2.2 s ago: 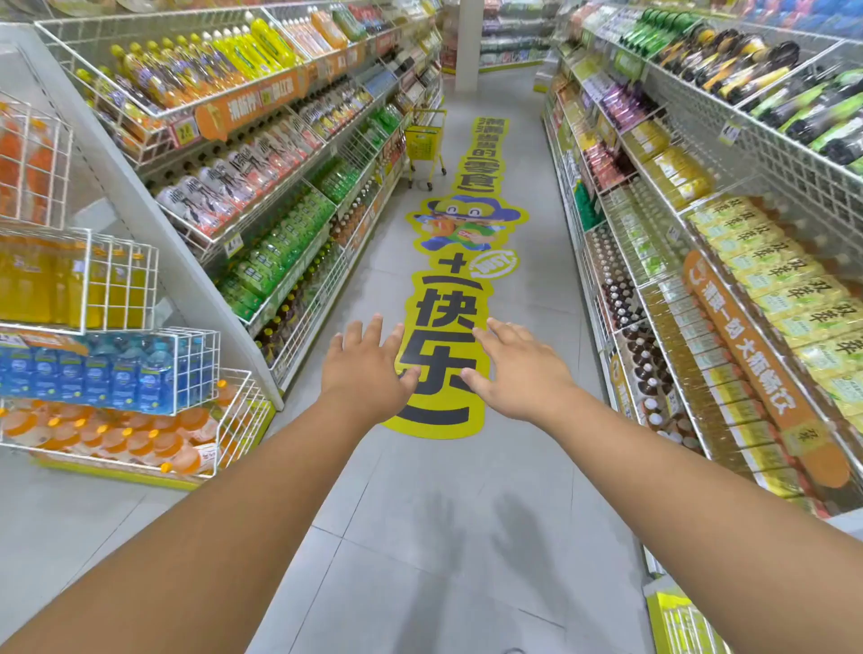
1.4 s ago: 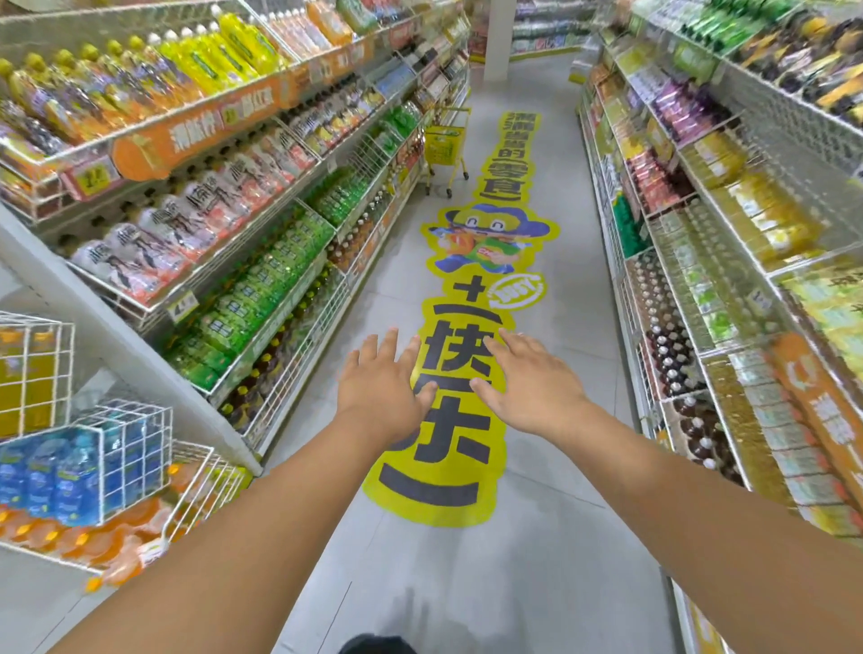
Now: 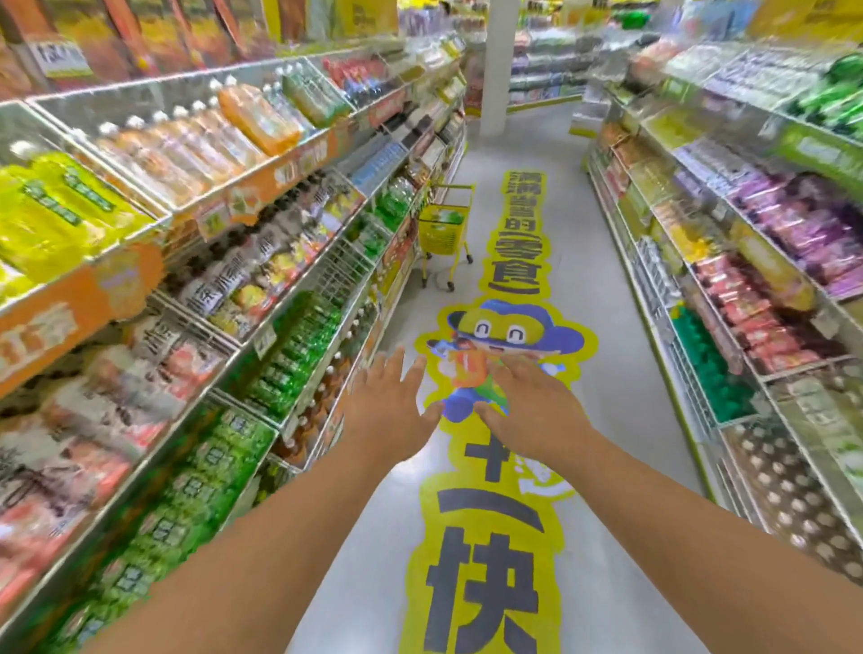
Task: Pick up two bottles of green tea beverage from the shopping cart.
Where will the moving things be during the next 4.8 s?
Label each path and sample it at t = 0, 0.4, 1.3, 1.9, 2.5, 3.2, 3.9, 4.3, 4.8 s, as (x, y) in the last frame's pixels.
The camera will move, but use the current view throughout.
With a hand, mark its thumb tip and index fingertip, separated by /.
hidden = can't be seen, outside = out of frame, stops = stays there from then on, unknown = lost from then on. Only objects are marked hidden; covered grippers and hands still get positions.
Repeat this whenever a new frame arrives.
left hand: (442, 398)/(419, 352) (416, 282)/(406, 253) (461, 180)/(452, 166) (464, 149)/(460, 138) (475, 139)/(467, 133) (450, 140)/(441, 135) (436, 154)/(423, 154) (445, 177)/(433, 181) (446, 212)/(434, 215)
right hand: (474, 402)/(492, 361) (437, 279)/(453, 263) (472, 178)/(479, 167) (472, 153)/(479, 145) (480, 140)/(483, 137) (454, 133)/(453, 136) (443, 152)/(433, 151) (450, 177)/(440, 178) (446, 207)/(439, 207)

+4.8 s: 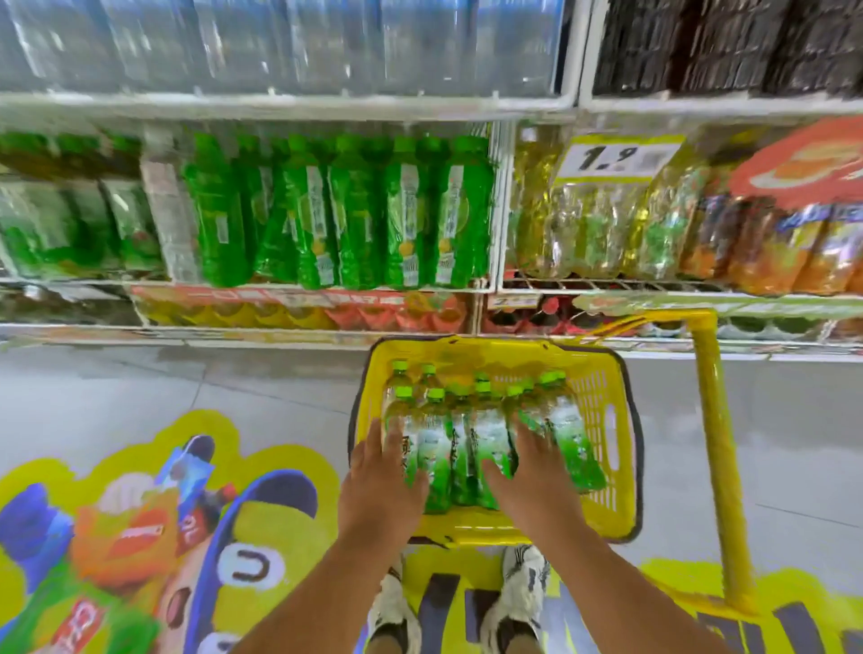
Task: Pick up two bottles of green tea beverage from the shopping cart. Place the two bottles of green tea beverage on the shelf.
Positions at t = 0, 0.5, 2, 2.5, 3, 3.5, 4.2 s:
left hand: (426, 464)/(393, 410) (417, 462)/(375, 427) unknown
right hand: (483, 457)/(517, 412) (471, 457)/(510, 437) unknown

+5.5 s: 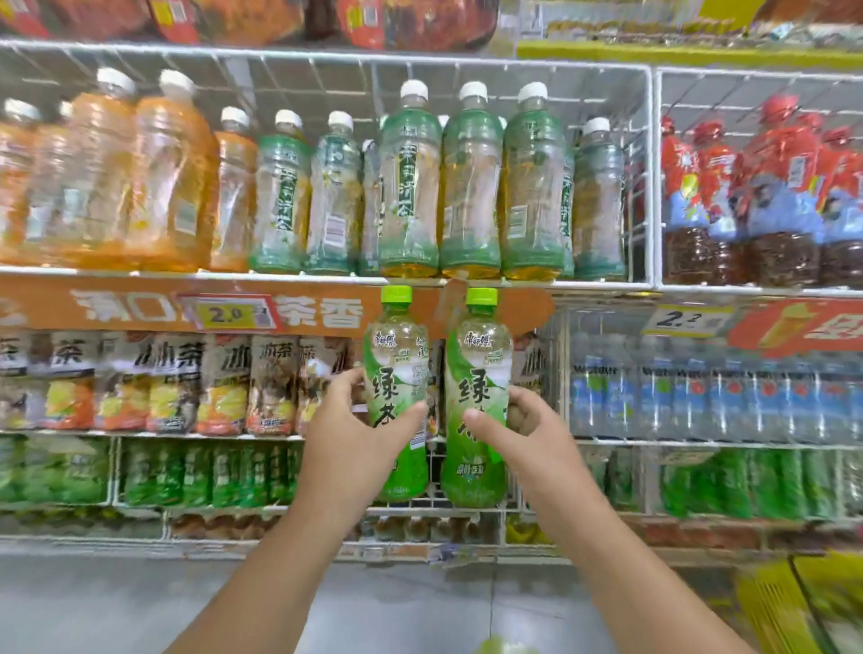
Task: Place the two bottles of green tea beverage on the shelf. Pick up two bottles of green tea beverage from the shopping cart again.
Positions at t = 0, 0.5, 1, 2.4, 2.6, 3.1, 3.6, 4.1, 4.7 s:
green tea bottle: (396, 394) (411, 506) (423, 503) (424, 448) stops
green tea bottle: (477, 398) (464, 501) (470, 507) (444, 447) stops
left hand: (428, 404)/(375, 365) (432, 515)/(406, 491) (438, 508)/(421, 494) (436, 453)/(411, 441) (438, 452)/(412, 437) (437, 455)/(415, 446) (441, 473)/(431, 442) (450, 509)/(433, 466) outside/(552, 633)
right hand: (463, 413)/(488, 382) (456, 519)/(465, 500) (465, 515)/(468, 504) (442, 449)/(445, 445) (446, 450)/(450, 445) (445, 455)/(452, 454) (457, 465)/(467, 436) (469, 507)/(479, 464) outside/(699, 606)

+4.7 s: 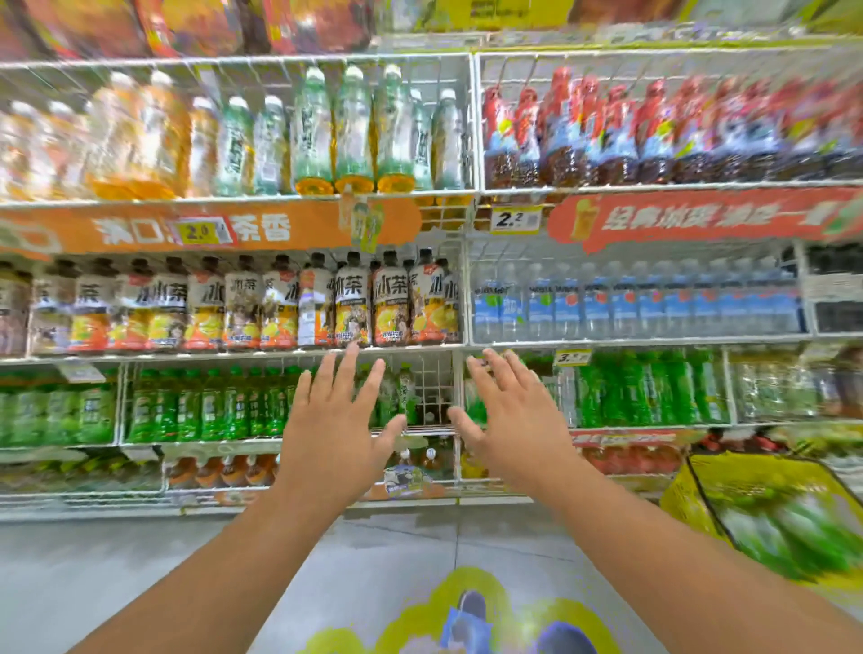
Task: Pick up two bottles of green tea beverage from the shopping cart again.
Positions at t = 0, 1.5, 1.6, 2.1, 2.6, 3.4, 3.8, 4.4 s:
green tea bottle: hidden hidden hidden hidden hidden (778, 492) (778, 492) (762, 505)
left hand: (401, 413)/(377, 359) outside outside outside outside (816, 475)/(773, 453) (767, 528)/(723, 505) (752, 537)/(736, 542)
right hand: (453, 402)/(472, 350) outside outside outside outside (831, 487)/(816, 464) (796, 526)/(792, 501) (783, 526)/(792, 504)

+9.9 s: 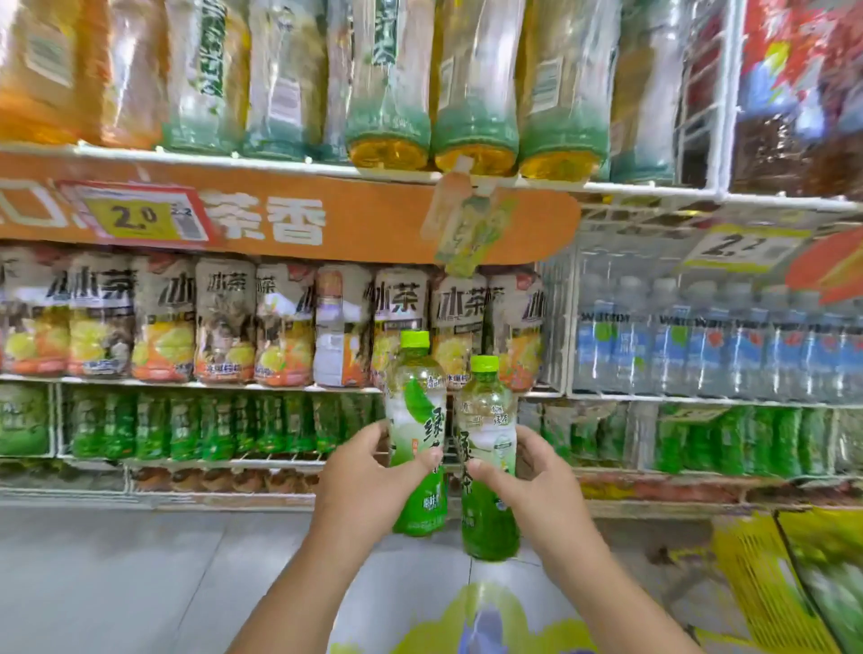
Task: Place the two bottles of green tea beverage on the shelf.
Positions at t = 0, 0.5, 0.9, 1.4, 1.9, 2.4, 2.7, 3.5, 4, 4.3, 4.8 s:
green tea bottle: (417, 433) (422, 484) (423, 453) (415, 432) (413, 432) (418, 431) (423, 430) (455, 418) (481, 409) stops
green tea bottle: (488, 458) (475, 495) (470, 444) (459, 405) stops
left hand: (441, 459)/(423, 446) (434, 500)/(428, 487) (434, 463)/(428, 457) (426, 438)/(416, 437) (423, 437)/(414, 437) (435, 435)/(420, 431) (435, 434)/(425, 431) (425, 427)/(405, 393) (416, 440)/(400, 410) stops
right hand: (468, 473)/(485, 439) (466, 506)/(472, 479) (461, 448)/(468, 437) (449, 404)/(459, 395) (447, 403)/(460, 392) (454, 403)/(470, 397) (459, 404)/(473, 396) (442, 416)/(451, 405) (468, 405)/(487, 400) (467, 406)/(492, 400) (468, 414)/(486, 396)

